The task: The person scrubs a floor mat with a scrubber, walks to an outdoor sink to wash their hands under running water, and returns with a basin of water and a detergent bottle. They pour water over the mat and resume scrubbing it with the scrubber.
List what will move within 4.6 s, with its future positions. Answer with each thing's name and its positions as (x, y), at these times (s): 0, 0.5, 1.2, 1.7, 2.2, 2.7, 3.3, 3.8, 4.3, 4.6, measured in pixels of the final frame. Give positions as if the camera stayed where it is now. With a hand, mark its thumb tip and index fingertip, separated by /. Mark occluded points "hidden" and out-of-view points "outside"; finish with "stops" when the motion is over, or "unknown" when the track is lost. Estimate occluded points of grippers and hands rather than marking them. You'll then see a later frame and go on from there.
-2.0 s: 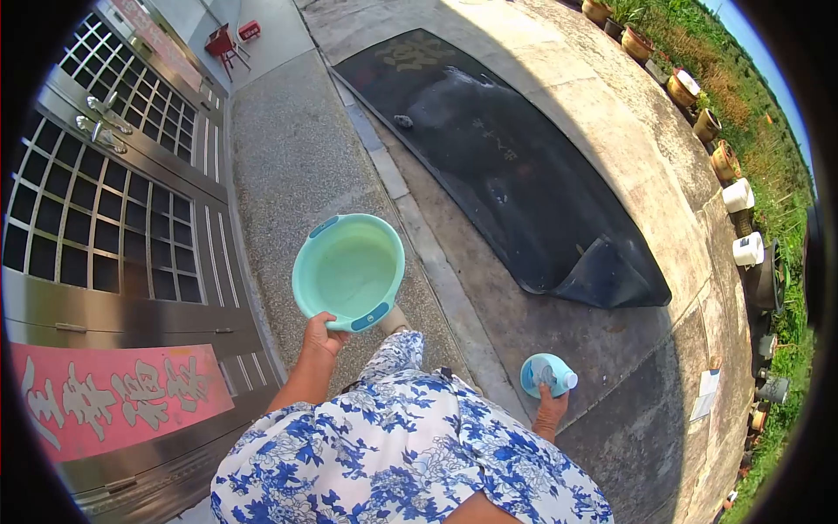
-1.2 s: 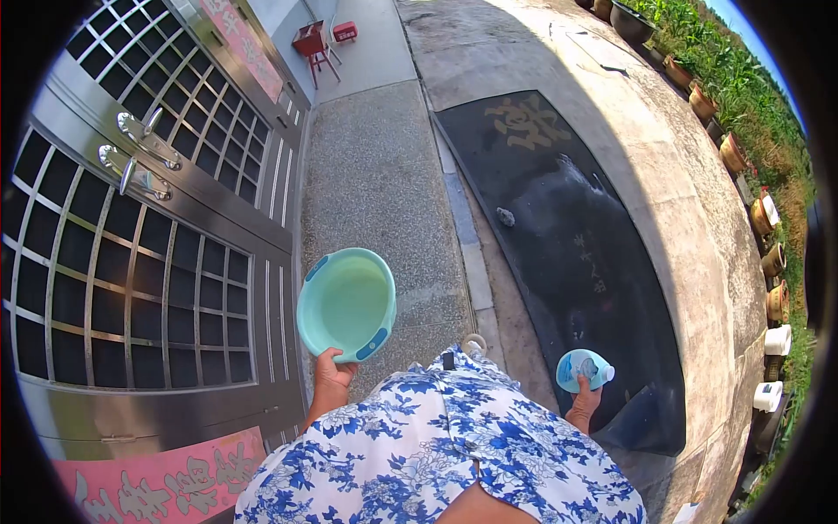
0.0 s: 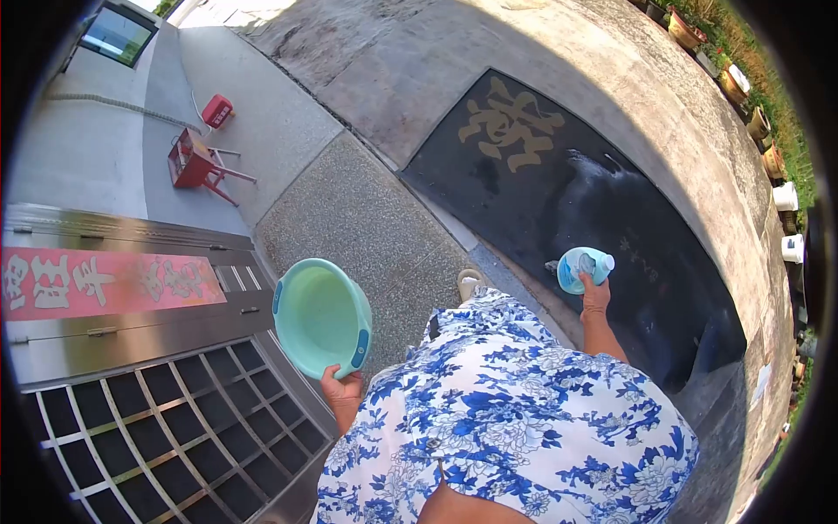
green plastic basin: (322, 318) (267, 204) (302, 84) (337, 70) (368, 69) (418, 84) (474, 113) (458, 94) (495, 92) (484, 68)
light blue detergent bottle: (584, 270) (481, 175) (446, 179) (403, 151) (390, 189) (425, 208) (423, 188) (433, 174) stops
left hand: (337, 368)/(332, 354) (255, 241)/(258, 239) (276, 105)/(283, 102) (304, 76)/(314, 76) (336, 68)/(346, 70) (389, 78)/(395, 79) (460, 107)/(464, 105) (441, 88)/(441, 89) (483, 83)/(487, 81) (469, 64)/(472, 60)
right hand: (581, 274)/(590, 270) (474, 175)/(492, 176) (438, 177)/(454, 188) (395, 149)/(411, 163) (383, 185)/(396, 202) (416, 203)/(429, 220) (416, 183)/(422, 198) (425, 169)/(432, 182) stops

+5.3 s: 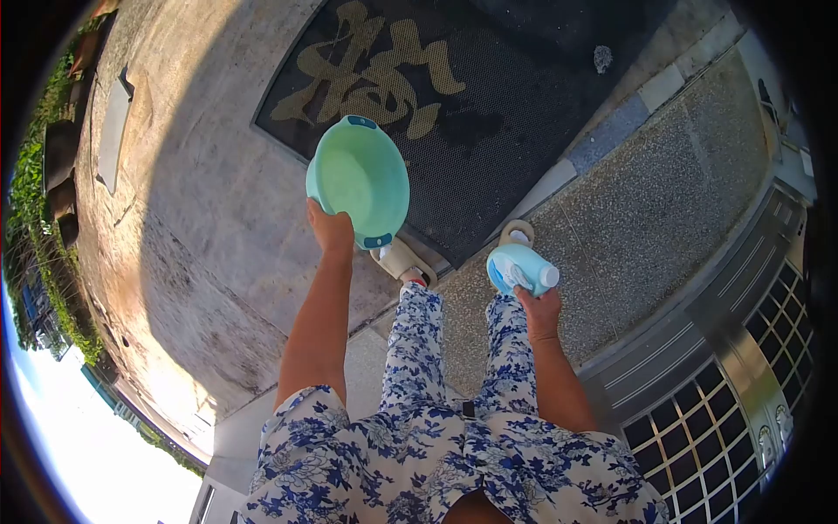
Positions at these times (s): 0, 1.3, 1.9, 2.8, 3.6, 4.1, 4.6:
green plastic basin: (359, 181) (329, 236) (342, 235) (380, 226) (308, 397) (349, 462) (483, 428)
light blue detergent bottle: (521, 271) (522, 238) (554, 228) (552, 237) stops
left hand: (338, 215)/(312, 198) (328, 279)/(322, 272) (339, 278)/(333, 270) (371, 270)/(363, 259) (326, 440)/(331, 427) (378, 480)/(363, 475) (495, 452)/(478, 443)
right hand: (517, 289)/(531, 271) (518, 255)/(533, 240) (550, 229)/(560, 231) (544, 269)/(549, 271) (618, 400)/(615, 402) (609, 439)/(605, 437) (625, 415)/(621, 413)

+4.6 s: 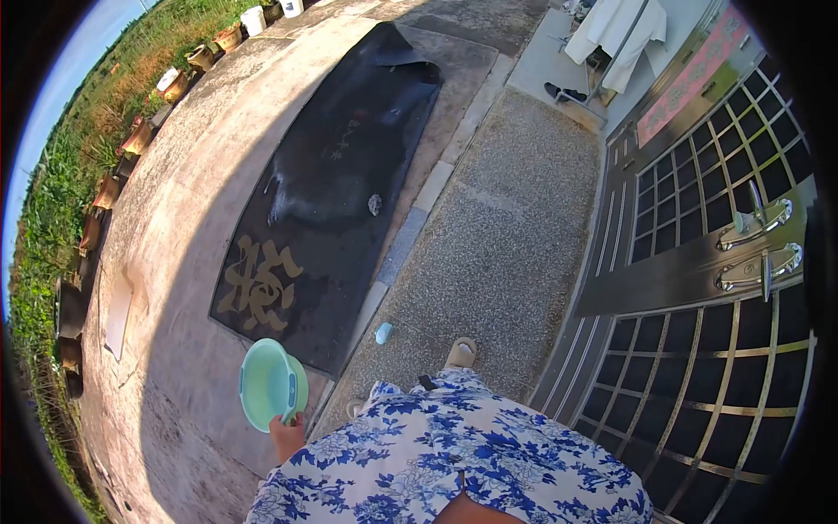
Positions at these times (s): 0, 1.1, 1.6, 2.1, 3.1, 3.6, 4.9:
green plastic basin: (272, 385) (383, 110) (409, 101) (432, 32) (420, 9) outside outside
left hand: (296, 416)/(287, 412) (383, 130)/(383, 135) (414, 111)/(413, 117) (433, 36)/(433, 41) (427, 13)/(425, 15) outside outside
right hand: (515, 419)/(515, 422) (584, 226)/(585, 230) (609, 131)/(608, 136) (582, 140)/(584, 139) (544, 37)/(544, 40) (530, 16)/(529, 18) outside

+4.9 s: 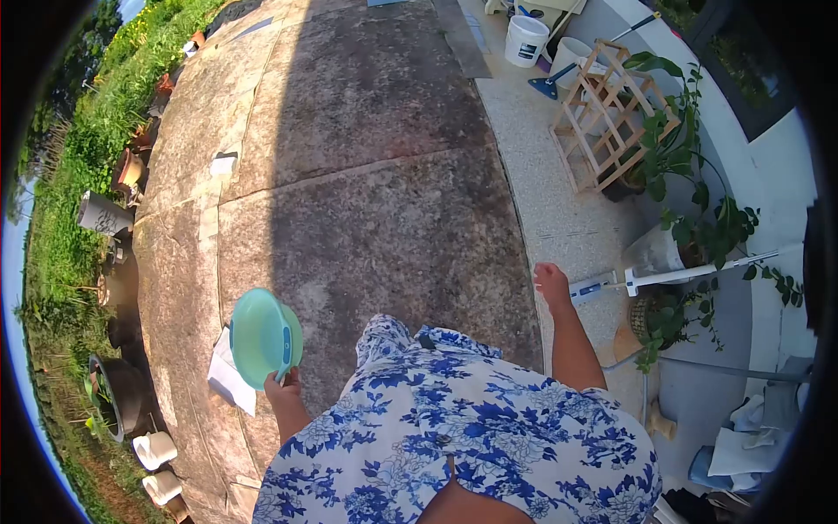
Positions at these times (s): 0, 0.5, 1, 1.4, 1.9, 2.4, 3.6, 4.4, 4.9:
green plastic basin: (264, 338) (271, 169) (348, 49) (357, 26) outside outside outside stops
left hand: (274, 371)/(279, 372) (270, 199)/(269, 201) (336, 71)/(337, 77) (350, 41)/(349, 45) outside outside outside stops
right hand: (538, 270)/(537, 267) (504, 280)/(505, 278) (528, 114)/(527, 120) (529, 67)/(530, 73) (523, 54)/(522, 57) outside/(543, 1) outside outside outside

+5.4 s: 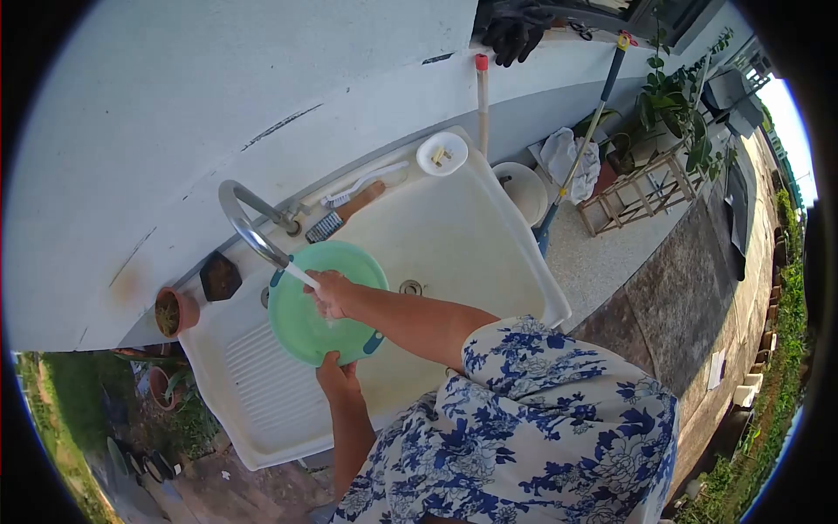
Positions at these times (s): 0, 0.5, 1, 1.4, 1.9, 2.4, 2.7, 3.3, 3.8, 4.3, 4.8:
green plastic basin: (327, 304) (362, 303) (378, 301) stops
left hand: (335, 352)/(330, 341) (367, 343)/(356, 335) (339, 327)/(332, 330) (325, 266)/(339, 265) (359, 266)/(355, 265) (301, 274)/(320, 263) (309, 277)/(323, 265) (316, 269)/(329, 270) (336, 270)/(332, 265) (317, 276)/(333, 275) (319, 283)/(335, 280)
right hand: (306, 276)/(308, 290) (343, 290)/(338, 299) (345, 286)/(339, 296) (325, 269)/(327, 284) (363, 302)/(349, 285) (302, 282)/(309, 301) (313, 280)/(319, 278) (335, 257)/(324, 273) (325, 266)/(322, 273) (325, 286)/(325, 292) (316, 211)/(315, 213)

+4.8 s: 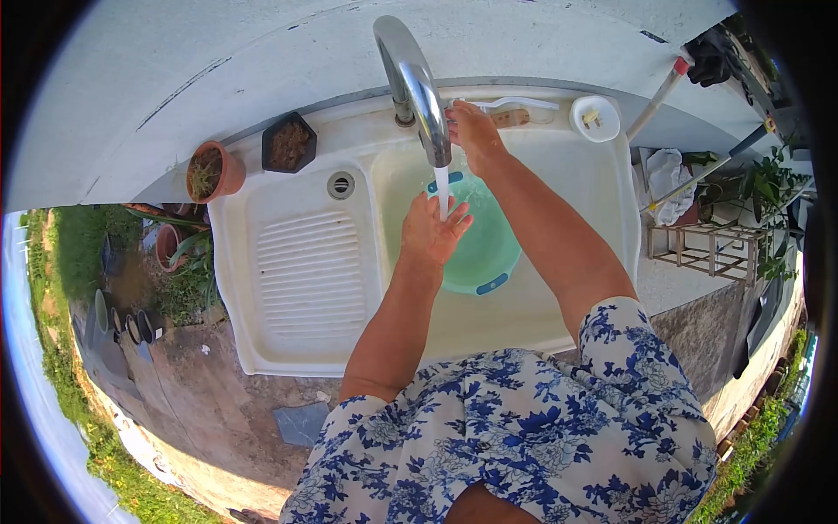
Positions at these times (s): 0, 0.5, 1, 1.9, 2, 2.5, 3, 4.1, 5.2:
metal faucet handle: (448, 106) (432, 92) (422, 87) (431, 99) (431, 99) (431, 99) (424, 87) (379, 129) (379, 129)
left hand: (426, 192)/(441, 196) (415, 224)/(415, 228) (414, 243)/(409, 243) (410, 251)/(411, 256) (402, 233)/(404, 244) (427, 183)/(442, 181) (445, 234)/(434, 232) (372, 285)/(359, 255) (411, 396)/(411, 389)
right hand: (451, 110)/(444, 111) (453, 62)/(445, 69) (426, 76)/(427, 64) (443, 142)/(445, 130) (434, 184)/(428, 194) (427, 166)/(430, 165) (441, 70)/(432, 77) (530, 242)/(525, 223) (545, 382)/(541, 374)

